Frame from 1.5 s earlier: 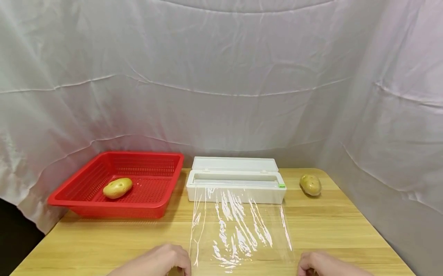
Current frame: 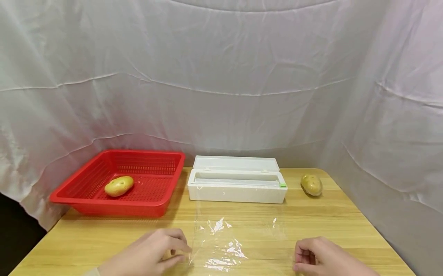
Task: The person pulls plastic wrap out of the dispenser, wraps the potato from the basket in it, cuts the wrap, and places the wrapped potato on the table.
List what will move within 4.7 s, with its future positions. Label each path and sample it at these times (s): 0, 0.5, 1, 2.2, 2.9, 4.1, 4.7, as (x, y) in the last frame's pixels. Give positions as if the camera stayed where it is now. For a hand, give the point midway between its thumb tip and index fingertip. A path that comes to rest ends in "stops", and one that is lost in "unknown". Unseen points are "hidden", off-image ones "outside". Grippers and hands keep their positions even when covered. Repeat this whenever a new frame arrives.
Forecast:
yellow potato: (119, 186) (119, 186) (119, 186) (119, 186) (122, 185) (137, 169) (157, 165)
left hand: (190, 258) (171, 213) (153, 184) (130, 177) (128, 185) (143, 170) (161, 167)
right hand: (297, 267) (295, 253) (290, 225) (296, 212) stops

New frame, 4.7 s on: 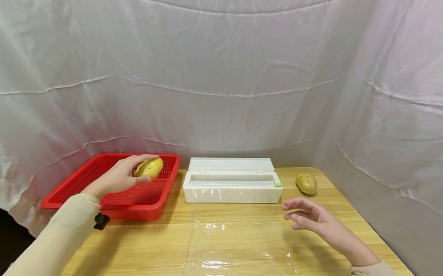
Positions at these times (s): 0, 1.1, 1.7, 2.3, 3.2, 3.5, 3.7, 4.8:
yellow potato: (149, 169) (196, 190) (222, 210) (235, 226) (240, 239) stops
left hand: (156, 170) (203, 191) (227, 210) (241, 227) (246, 241) (246, 242) (246, 240) (200, 275)
right hand: (291, 211) (291, 214) (289, 215) (289, 217) (287, 219) (287, 220) (286, 220) (289, 264)

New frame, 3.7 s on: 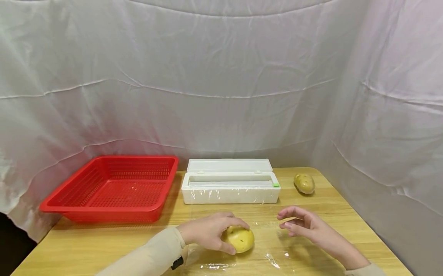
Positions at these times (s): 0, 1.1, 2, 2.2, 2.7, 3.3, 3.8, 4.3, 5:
left hand: (244, 240) outside (190, 272) (190, 268) (188, 251) (189, 240) (190, 242) (199, 228) (228, 252)
right hand: (284, 220) (287, 263) (284, 257) (286, 255) (290, 243) (285, 235) (281, 238) (277, 231) (252, 246)

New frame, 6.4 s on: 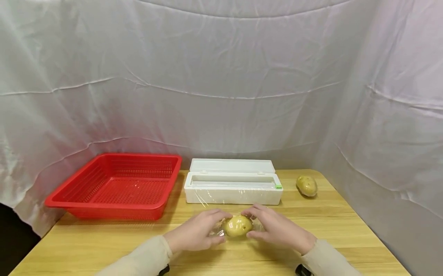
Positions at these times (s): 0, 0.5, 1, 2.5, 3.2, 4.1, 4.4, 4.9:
yellow potato: (237, 225) (237, 221) (234, 217) (234, 210) stops
clear plastic wrap sheet: (235, 216) (235, 212) (234, 209) (234, 206) (235, 204) (242, 208) stops
left hand: (230, 227) (232, 222) (230, 213) (232, 211) stops
right hand: (245, 225) (243, 217) (241, 210) (240, 206) (240, 207) (269, 199) (270, 201) (265, 212)

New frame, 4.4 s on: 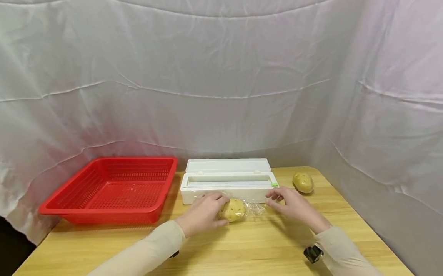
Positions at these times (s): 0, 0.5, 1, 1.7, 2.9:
right hand: (266, 200) (261, 210) (267, 214) (271, 219) (271, 211)

